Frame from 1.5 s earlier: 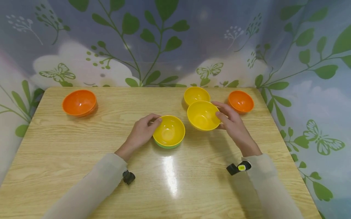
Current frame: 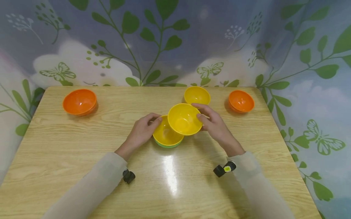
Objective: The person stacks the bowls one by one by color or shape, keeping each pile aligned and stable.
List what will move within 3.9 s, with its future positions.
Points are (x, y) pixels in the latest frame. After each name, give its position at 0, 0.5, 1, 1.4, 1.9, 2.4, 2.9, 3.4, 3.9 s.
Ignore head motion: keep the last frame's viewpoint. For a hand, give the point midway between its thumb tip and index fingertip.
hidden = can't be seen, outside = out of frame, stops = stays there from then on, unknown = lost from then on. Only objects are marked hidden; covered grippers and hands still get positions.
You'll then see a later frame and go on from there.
yellow plastic bowl: (185, 119) (181, 120) (177, 121) (176, 123) (171, 126) (169, 128) stops
right hand: (194, 109) (190, 109) (187, 110) (185, 112) (180, 116) (179, 118) (178, 118) (180, 118) (186, 118)

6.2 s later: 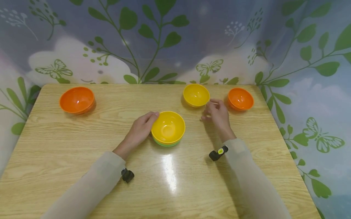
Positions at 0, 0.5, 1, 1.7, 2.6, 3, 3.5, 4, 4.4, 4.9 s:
yellow plastic bowl: (196, 96) (196, 96) (196, 96) (196, 95) (193, 96) (191, 97) (187, 100) (184, 103) (180, 109) (177, 114)
right hand: (208, 102) (208, 98) (206, 95) (205, 95) (203, 94) (200, 94) (197, 96) (194, 98) (190, 101) (185, 104)

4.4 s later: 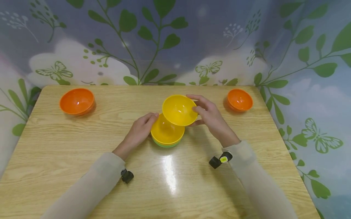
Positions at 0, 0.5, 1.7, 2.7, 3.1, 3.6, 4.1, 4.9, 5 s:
yellow plastic bowl: (180, 110) (176, 115) (171, 123) (168, 126) stops
left hand: (160, 115) (160, 115) (159, 115) (158, 113) (156, 112) (155, 112) (155, 112) (147, 115) (145, 115)
right hand: (189, 102) (184, 105) (178, 110) (177, 114) (176, 115) stops

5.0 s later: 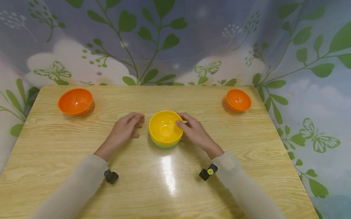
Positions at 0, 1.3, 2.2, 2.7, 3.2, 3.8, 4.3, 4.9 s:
left hand: (144, 115) (108, 114) (90, 116) (81, 117) (71, 114) (66, 107) (69, 103) (71, 102)

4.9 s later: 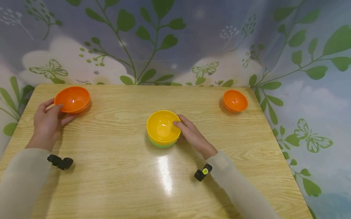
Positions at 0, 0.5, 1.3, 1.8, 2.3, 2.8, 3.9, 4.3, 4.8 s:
orange plastic bowl: (72, 100) (75, 100) (90, 101) (100, 101) (107, 102) (113, 103) (133, 106) (139, 109) (145, 111)
left hand: (67, 101) (70, 100) (84, 98) (93, 98) (101, 98) (107, 98) (126, 99) (132, 100) (138, 102)

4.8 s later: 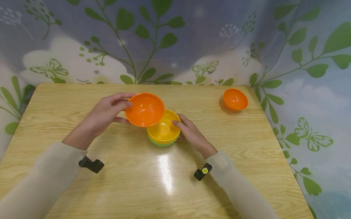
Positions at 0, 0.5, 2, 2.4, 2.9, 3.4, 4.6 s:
orange plastic bowl: (144, 110) (152, 112) (161, 120) (162, 121) (163, 122) stops
left hand: (138, 101) (144, 103) (154, 110) (154, 112) stops

